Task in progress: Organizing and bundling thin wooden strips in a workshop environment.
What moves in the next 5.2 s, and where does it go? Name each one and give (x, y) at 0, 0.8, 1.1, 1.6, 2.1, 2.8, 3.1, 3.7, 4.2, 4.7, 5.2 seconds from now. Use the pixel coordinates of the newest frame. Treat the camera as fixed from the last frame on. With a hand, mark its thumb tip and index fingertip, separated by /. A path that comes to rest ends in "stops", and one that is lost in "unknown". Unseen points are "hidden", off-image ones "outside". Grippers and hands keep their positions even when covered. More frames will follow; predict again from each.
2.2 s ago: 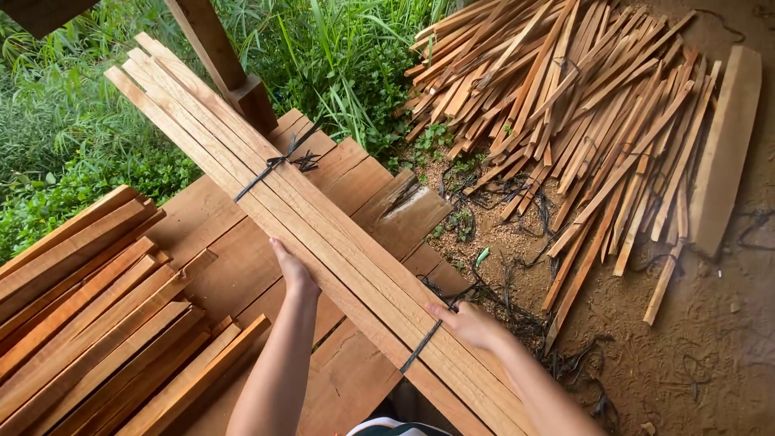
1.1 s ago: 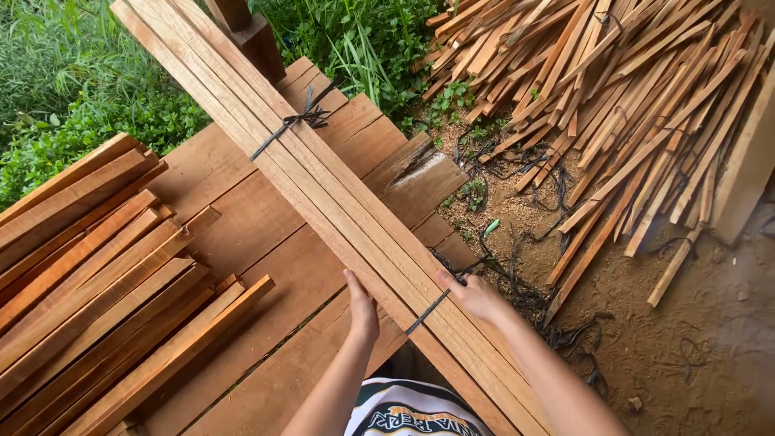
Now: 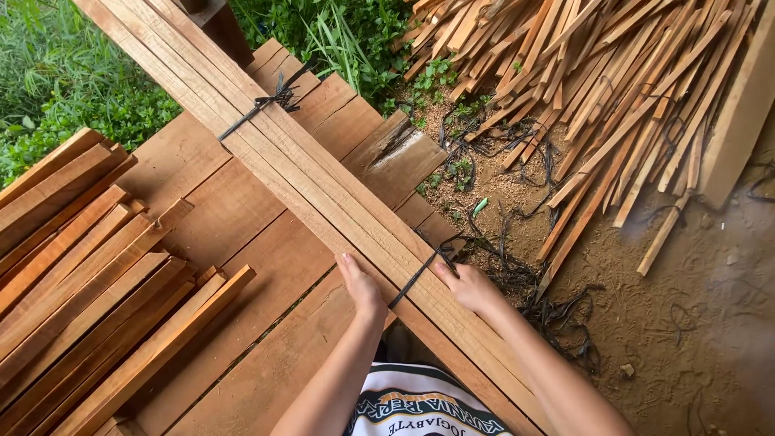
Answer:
tied bundle of wooden strips: (339, 196) (331, 196) (327, 189) (329, 186) (340, 175) (355, 164) (359, 161) (355, 158) (334, 159) (338, 157) (367, 128)
left hand: (344, 255)/(335, 256) (339, 277)/(355, 283) (351, 286)/(387, 277) (358, 281)/(372, 292) (375, 270)/(376, 271) (380, 246)/(377, 253) (389, 244)/(374, 246) (388, 242)/(372, 244) (376, 248)/(366, 256) (382, 249)/(361, 248) (217, 352)/(169, 345)
right hand: (440, 267)/(448, 292) (447, 256)/(445, 269) (449, 257)/(445, 268) (453, 257)/(446, 265) (448, 259)/(460, 258) (461, 247)/(466, 241) (447, 255)/(474, 232) (453, 244)/(471, 237) (434, 261)/(455, 258) (435, 251)/(456, 213) (296, 380)/(299, 336)

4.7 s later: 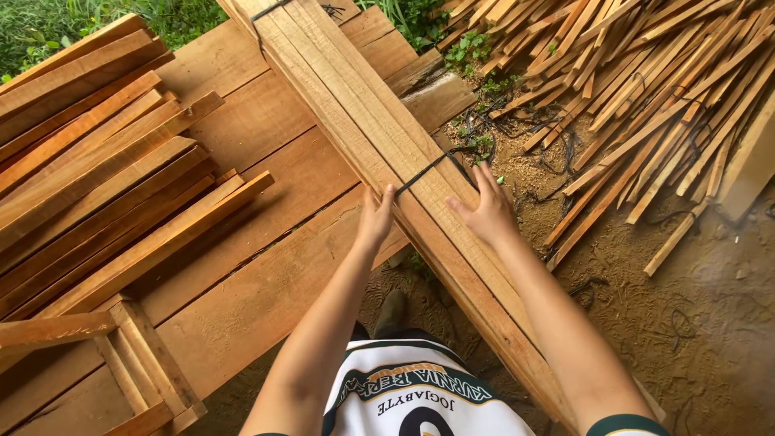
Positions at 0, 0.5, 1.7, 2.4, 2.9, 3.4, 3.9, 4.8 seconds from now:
tied bundle of wooden strips: (361, 103) (336, 52) stops
thin orange wooden strip: (115, 281) (115, 281) (115, 281) (115, 281) (115, 281) (119, 346) outside (142, 378)
left hand: (395, 185)/(371, 186) (220, 233)/(172, 216) outside outside outside (17, 421)/(7, 412) outside outside
right hand: (447, 193)/(474, 165) (292, 277)/(305, 234) outside outside (64, 374)/(73, 341) (86, 354)/(79, 345) outside (100, 420)/(92, 399)

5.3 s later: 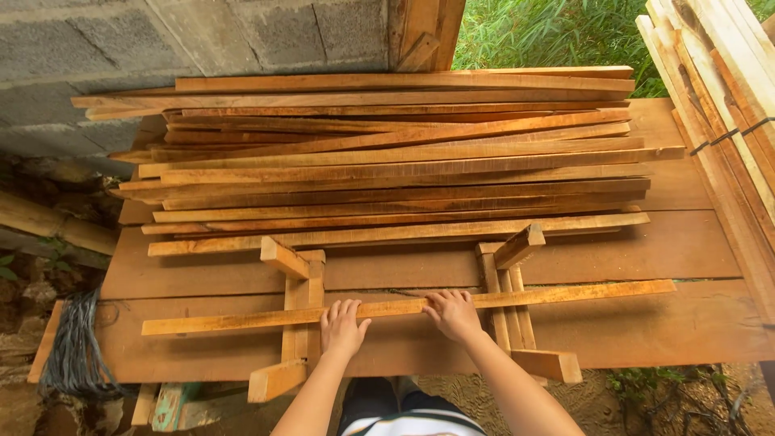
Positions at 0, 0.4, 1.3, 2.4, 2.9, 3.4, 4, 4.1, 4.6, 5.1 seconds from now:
thin orange wooden strip: (409, 306) (413, 335) (413, 339) (408, 339) (408, 352) stops
thin wooden strip with tapered end: (400, 233) (400, 233) (400, 233) (400, 233) (400, 233) (399, 227) (390, 222) (392, 208) (412, 285) (403, 290)
left hand: (368, 322)/(358, 304) (371, 346)/(359, 332) (371, 341)/(355, 330) (373, 342)/(357, 339) (374, 328)/(361, 325) (348, 247)/(340, 226) (341, 227)/(335, 211) (340, 217)/(337, 191) (362, 287)/(350, 296) (361, 303)/(355, 287)
right hand: (426, 309)/(428, 298) (429, 341)/(430, 328) (428, 346)/(430, 334) (428, 345)/(431, 336) (426, 316)/(430, 312) (426, 236)/(431, 217) (441, 229)/(441, 214) (448, 220)/(445, 192) (455, 296)/(467, 280) (433, 297)/(437, 281)

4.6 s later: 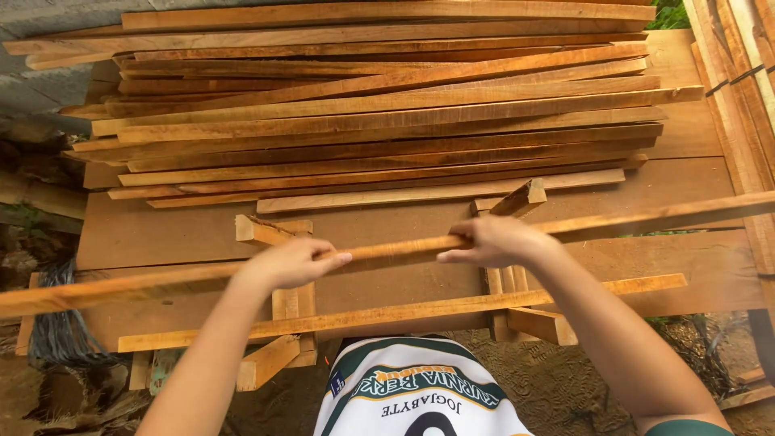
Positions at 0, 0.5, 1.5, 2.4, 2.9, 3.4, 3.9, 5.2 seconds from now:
thin wooden strip with tapered end: (397, 251) (391, 248) (396, 276) (395, 296) (392, 291) (389, 294) (392, 295) (398, 287)
left hand: (343, 257)/(332, 265) (350, 264)/(342, 248) (351, 282)/(339, 273) (363, 307)/(340, 288) (365, 307)/(342, 284) (364, 312)/(347, 288) (364, 314)/(348, 289) (377, 283)/(379, 283)
right hand: (442, 262)/(455, 242) (422, 255)/(426, 239) (411, 281)/(416, 267) (409, 304)/(417, 284) (409, 302)/(420, 282) (406, 302)/(419, 287) (404, 304)/(416, 287) (387, 282)/(382, 279)

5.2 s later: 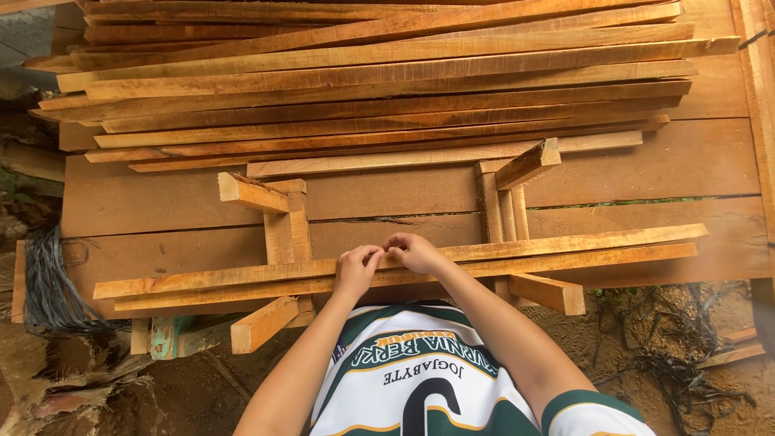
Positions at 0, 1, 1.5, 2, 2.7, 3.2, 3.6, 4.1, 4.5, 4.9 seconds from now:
left hand: (380, 254)/(382, 254) (352, 240)/(353, 246) (361, 242)/(355, 258) (395, 248)/(389, 243) (378, 190)/(364, 170) (362, 253)/(356, 258) (369, 273)/(352, 261) (371, 280)/(359, 256) (376, 288)/(359, 253) (371, 290)/(360, 253)
right hand: (390, 253)/(385, 249) (373, 268)/(371, 265) (409, 187)/(409, 186) (445, 175)/(445, 176) (427, 198)/(445, 176) (421, 244)/(438, 253) (419, 263)/(438, 252) (420, 266)/(432, 248) (417, 270)/(428, 251) (426, 287)/(429, 249)

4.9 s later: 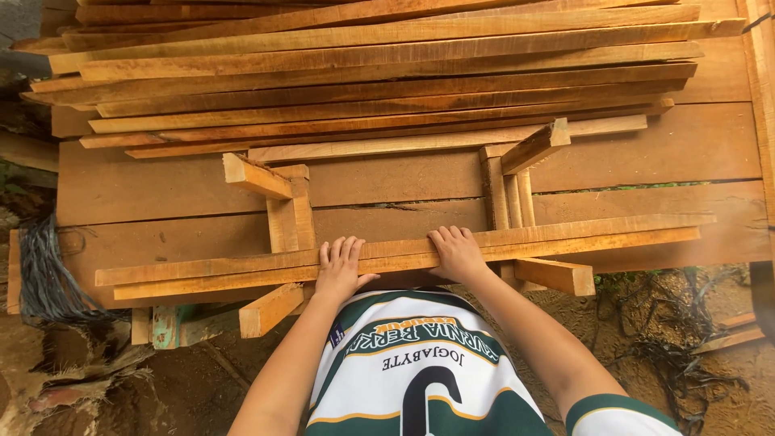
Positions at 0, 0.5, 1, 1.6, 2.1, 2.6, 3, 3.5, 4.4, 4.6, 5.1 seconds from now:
thin saw-marked wooden strip: (402, 56) (402, 56) (402, 56) (406, 67) (405, 93) (407, 176) (405, 182) (407, 195) (411, 227) (410, 219) (408, 229)
left hand: (374, 277)/(362, 241) (367, 274)/(356, 244) (380, 235)/(364, 233) (349, 90)/(340, 66) (350, 115)/(334, 90) (385, 181)/(354, 186) (382, 196)/(362, 188) (371, 213)/(359, 198) (391, 264)/(360, 230) stops
right hand: (429, 273)/(432, 235) (416, 269)/(430, 237) (404, 229)/(420, 229) (457, 70)/(453, 48) (449, 111)/(467, 79) (437, 175)/(452, 185) (425, 189)/(436, 178) (412, 197)/(425, 183) (406, 231)/(425, 219) (409, 227)/(421, 211) (407, 229)/(423, 226)

